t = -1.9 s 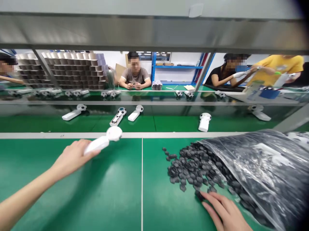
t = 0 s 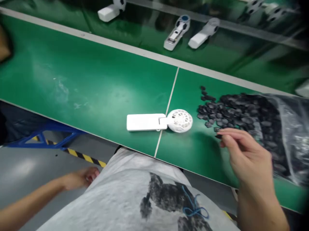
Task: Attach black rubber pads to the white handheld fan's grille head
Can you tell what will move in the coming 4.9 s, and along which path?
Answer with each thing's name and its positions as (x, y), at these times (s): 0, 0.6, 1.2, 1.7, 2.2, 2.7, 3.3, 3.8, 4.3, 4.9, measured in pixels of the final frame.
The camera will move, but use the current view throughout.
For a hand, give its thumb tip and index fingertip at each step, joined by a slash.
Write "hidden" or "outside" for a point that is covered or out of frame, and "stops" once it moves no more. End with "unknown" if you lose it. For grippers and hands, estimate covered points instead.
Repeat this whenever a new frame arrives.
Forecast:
white handheld fan: (159, 121) (159, 121) (154, 121) (151, 123) (146, 114) (148, 108) (152, 112) stops
black rubber pad: (219, 136) (201, 142) (175, 131) (180, 130) (176, 123) (171, 121) (168, 125) (169, 125) (170, 125) (170, 122)
black rubber pad: hidden hidden hidden hidden hidden (210, 122) (206, 125) (188, 130) (183, 129) (182, 128)
right hand: (224, 136)/(218, 135) (206, 143)/(204, 140) (181, 133)/(182, 133) (182, 132)/(190, 112) (234, 126)/(232, 124) (211, 124)/(208, 121) (207, 128)/(200, 124) (192, 133)/(190, 131) (185, 130)/(189, 116) (185, 129)/(186, 115)

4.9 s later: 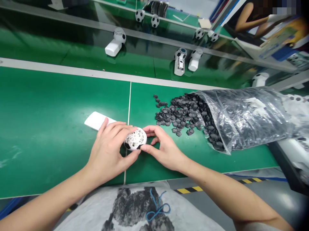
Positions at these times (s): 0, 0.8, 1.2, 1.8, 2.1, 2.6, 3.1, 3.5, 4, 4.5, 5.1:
white handheld fan: (117, 130) (131, 124) (132, 121) (130, 125) (131, 125) (131, 124) (132, 124) (126, 124) (117, 122) (116, 121) (120, 121)
black rubber pad: (139, 147) (124, 147) (116, 140) (118, 145) (119, 145) (119, 145) (118, 145) (107, 143) (91, 133) (93, 137) hidden
black rubber pad: hidden hidden (164, 129) (130, 152) (131, 150) (131, 149) (130, 148) (120, 147) (102, 140) stops
black rubber pad: hidden hidden hidden hidden hidden hidden hidden (156, 115) (139, 122) (115, 135) (113, 136)
left hand: (136, 149)/(137, 132) (133, 149)/(140, 130) (127, 146)/(135, 127) (130, 150)/(131, 129) (130, 152)/(132, 130) (128, 149)/(134, 129) (127, 148)/(135, 131) (120, 147)/(123, 128) (106, 143)/(111, 120) (108, 141)/(112, 121) (112, 136)/(114, 123)
right hand: (142, 147)/(141, 132) (161, 126)/(159, 124) (165, 130)/(162, 128) (135, 151)/(131, 153) (133, 150)/(137, 147) (134, 149)/(134, 131) (133, 149)/(134, 132) (156, 109)/(157, 109) (143, 121)/(138, 118) (119, 135)/(116, 136) (115, 134)/(118, 130)

